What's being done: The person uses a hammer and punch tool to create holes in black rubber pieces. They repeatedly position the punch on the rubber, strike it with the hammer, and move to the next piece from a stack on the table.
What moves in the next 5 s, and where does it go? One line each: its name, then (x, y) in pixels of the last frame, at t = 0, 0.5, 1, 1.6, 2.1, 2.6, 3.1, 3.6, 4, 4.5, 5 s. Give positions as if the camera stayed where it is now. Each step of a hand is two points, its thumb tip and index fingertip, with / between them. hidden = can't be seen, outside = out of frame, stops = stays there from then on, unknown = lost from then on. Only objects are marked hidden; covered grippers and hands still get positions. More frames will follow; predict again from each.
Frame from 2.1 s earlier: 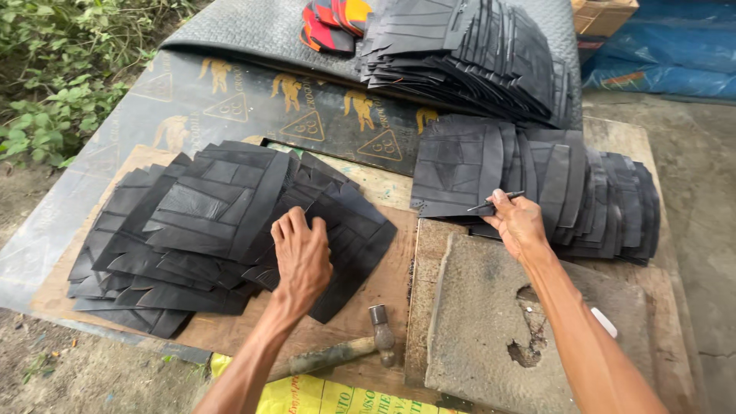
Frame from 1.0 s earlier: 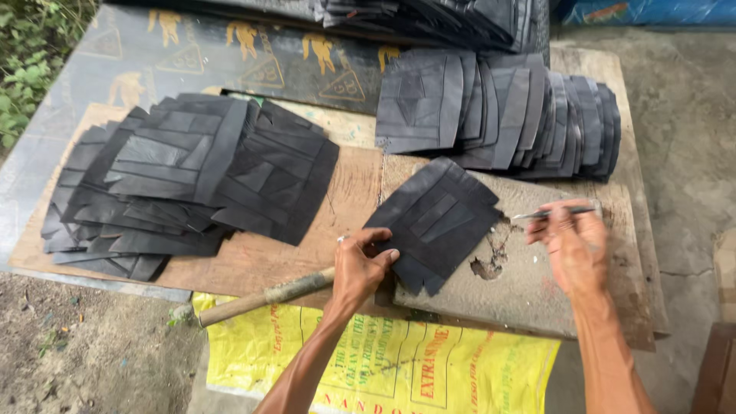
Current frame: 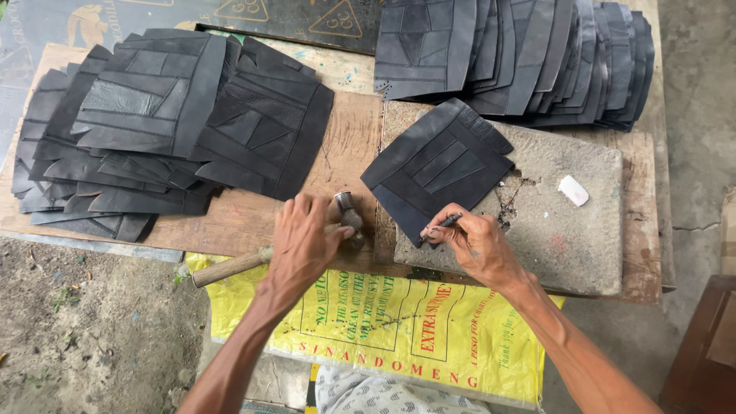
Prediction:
wooden-handled ball-peen hammer: (279, 250) (289, 251) (341, 237) (403, 240) (359, 236) (375, 230) (367, 242) (360, 233) (416, 213) (361, 230) (362, 230)
slim metal hole punch: (440, 227) (440, 226) (439, 229) (439, 230) (439, 231) (439, 231) hidden hidden hidden (451, 214) (448, 218)
left hand: (345, 234)/(326, 206) (327, 253)/(307, 246) (385, 240)/(372, 228) (446, 243)/(432, 229) (402, 236)/(378, 238) (423, 238)/(399, 234) (404, 245)/(383, 251) (401, 233)/(377, 231) (461, 229)/(440, 207) (402, 232)/(381, 229) (407, 233)/(381, 231)
right hand: (434, 229)/(432, 230) (435, 229)/(431, 231) (429, 231)/(426, 232) (427, 247)/(429, 238) (435, 228)/(430, 228) (432, 237)/(428, 234) (431, 233)/(432, 231) (436, 222)/(430, 222) (435, 236)/(434, 235) (438, 217)/(434, 219) (436, 221)/(431, 223)

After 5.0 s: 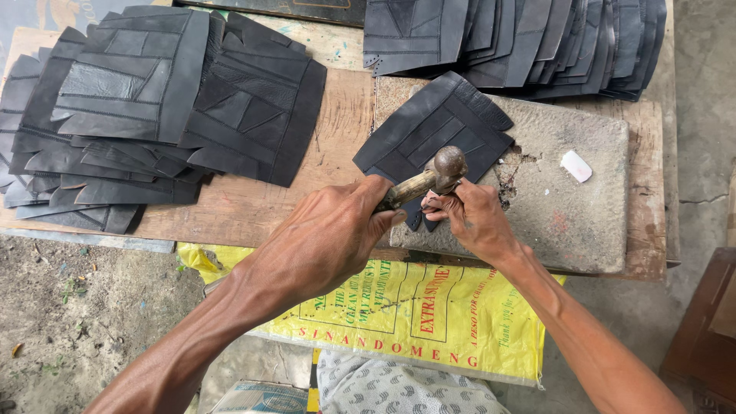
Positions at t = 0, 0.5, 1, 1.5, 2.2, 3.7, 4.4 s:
wooden-handled ball-peen hammer: (347, 219) (370, 229) (333, 219) (335, 219) (356, 230) (358, 226) (364, 227)
slim metal hole punch: (446, 193) (448, 199) (451, 205) (450, 207) (441, 215) hidden hidden
left hand: (400, 215)/(371, 213) (436, 209)/(409, 203) (387, 213)/(372, 203) (389, 217)/(373, 209) (413, 222)/(387, 226) (409, 228)/(381, 221) (414, 225)/(386, 226)
right hand: (433, 197)/(428, 199) (437, 201)/(432, 206) (442, 210)/(441, 212) (441, 212)/(436, 214) (440, 215)/(440, 211) (443, 207)/(439, 206) (436, 210)/(440, 210)

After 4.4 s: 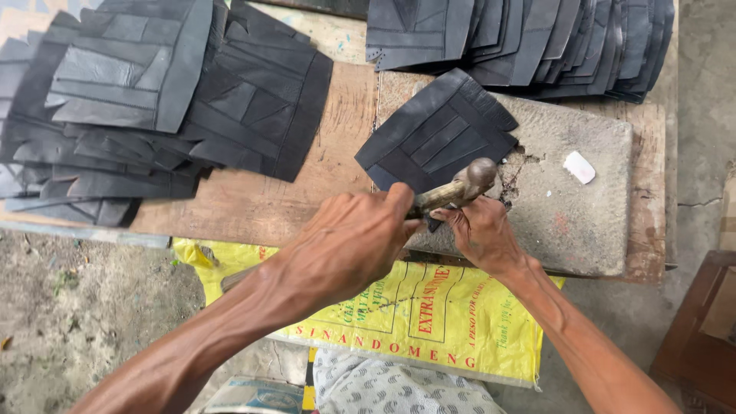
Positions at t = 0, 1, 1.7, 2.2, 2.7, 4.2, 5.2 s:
wooden-handled ball-peen hammer: (368, 224) (413, 204) (356, 192) (311, 98) (340, 74) (354, 218) (348, 216)
slim metal hole punch: hidden hidden (414, 374) (521, 215) (474, 195) hidden hidden
black patchwork rubber piece: (436, 138) (436, 138) (441, 145) (385, 143) (403, 136) (426, 129) (426, 129)
left hand: (419, 223)/(391, 223) (467, 217)/(442, 196) (388, 186)/(368, 178) (315, 114)/(319, 98) (345, 76)/(351, 63) (418, 221)/(384, 210) (411, 214)/(372, 219)
right hand: (440, 208)/(443, 207) (445, 214)/(449, 210) (408, 376)/(410, 377) (523, 215)/(515, 213) (470, 199)/(461, 196) (439, 198)/(430, 195) (443, 195)/(432, 202)

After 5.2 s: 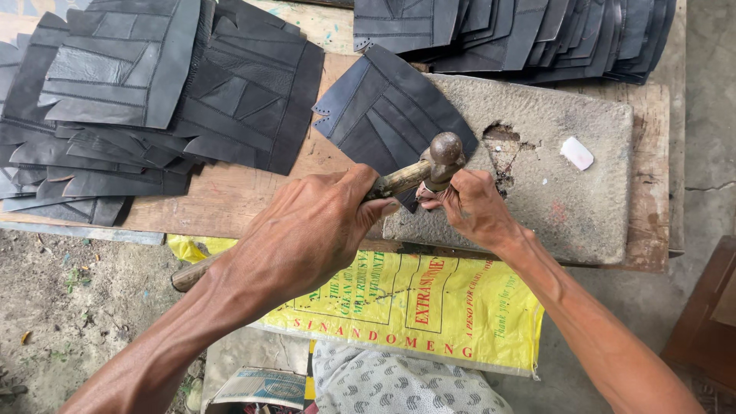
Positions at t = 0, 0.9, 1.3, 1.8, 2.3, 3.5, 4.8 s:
wooden-handled ball-peen hammer: (328, 210) (331, 206) (327, 203) (379, 186) (335, 207) (332, 187) (265, 120)
slim metal hole punch: hidden hidden hidden hidden (433, 194) (458, 174) (433, 182)
left hand: (392, 207)/(354, 213) (393, 204)/(359, 211) (388, 198)/(353, 207) (444, 186)/(428, 160) (396, 205)/(359, 209) (360, 183)/(346, 186) (297, 106)/(285, 114)
right hand: (436, 185)/(426, 193) (436, 176)/(426, 175) (437, 177)/(429, 184) (432, 191)/(431, 185) (442, 175)/(430, 172) (455, 167)/(449, 175) (428, 182)/(426, 187)

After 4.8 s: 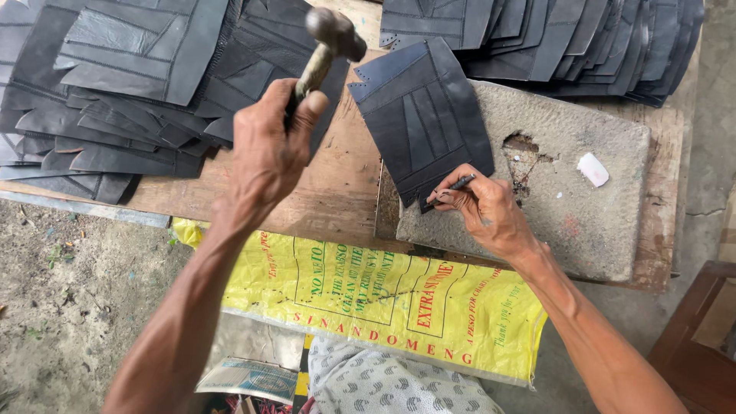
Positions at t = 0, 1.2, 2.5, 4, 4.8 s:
wooden-handled ball-peen hammer: (287, 115) (386, 185) (418, 199) (368, 216) (381, 198)
left hand: (322, 103)/(307, 110) (439, 203)/(414, 179) (471, 203)/(436, 192) (425, 214)/(389, 218) (440, 210)/(405, 201)

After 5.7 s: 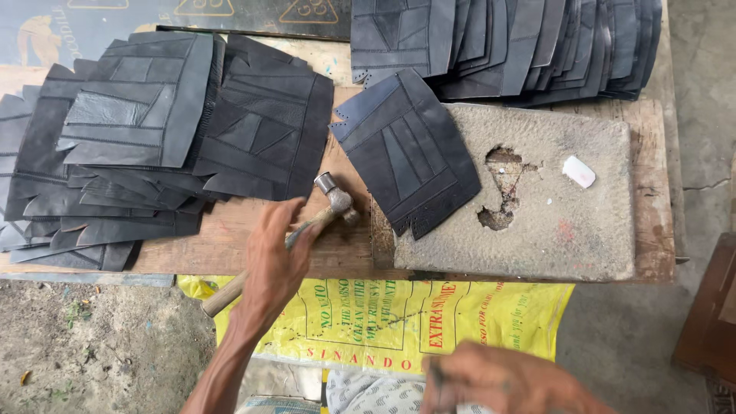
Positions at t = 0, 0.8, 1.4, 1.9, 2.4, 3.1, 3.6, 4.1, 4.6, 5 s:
wooden-handled ball-peen hammer: (282, 251) (272, 257) (272, 257) (272, 257) (272, 257) (272, 257) (272, 257) (272, 257) (272, 257) (262, 266)
slim metal hole punch: (436, 377) (459, 226) (459, 234) (462, 235) (465, 239) (485, 243) (466, 191) (474, 208) (432, 228) (431, 233)
black patchwork rubber piece: (406, 153) (384, 151) outside (441, 3) (449, 18) stops
black patchwork rubber piece: (267, 129) (267, 129) (267, 129) (267, 129) (274, 147) outside (421, 178) (409, 163) stops
left hand: (318, 226)/(305, 201) (351, 143)/(349, 131) (371, 13)/outside (445, 26)/(401, 2) (280, 106)/(257, 80) (291, 34)/(262, 39) (363, 229)/(330, 195) (372, 216)/(351, 186) (352, 214)/(332, 185) (295, 248)/(281, 251)
right hand: (426, 384)/(415, 375) (466, 213)/(447, 221) (464, 219)/(448, 229) (468, 220)/(456, 233) (470, 228)/(459, 237) (499, 225)/(479, 236) (473, 181)/(466, 187) (478, 204)/(468, 204) (424, 227)/(424, 232) (423, 233)/(418, 238)

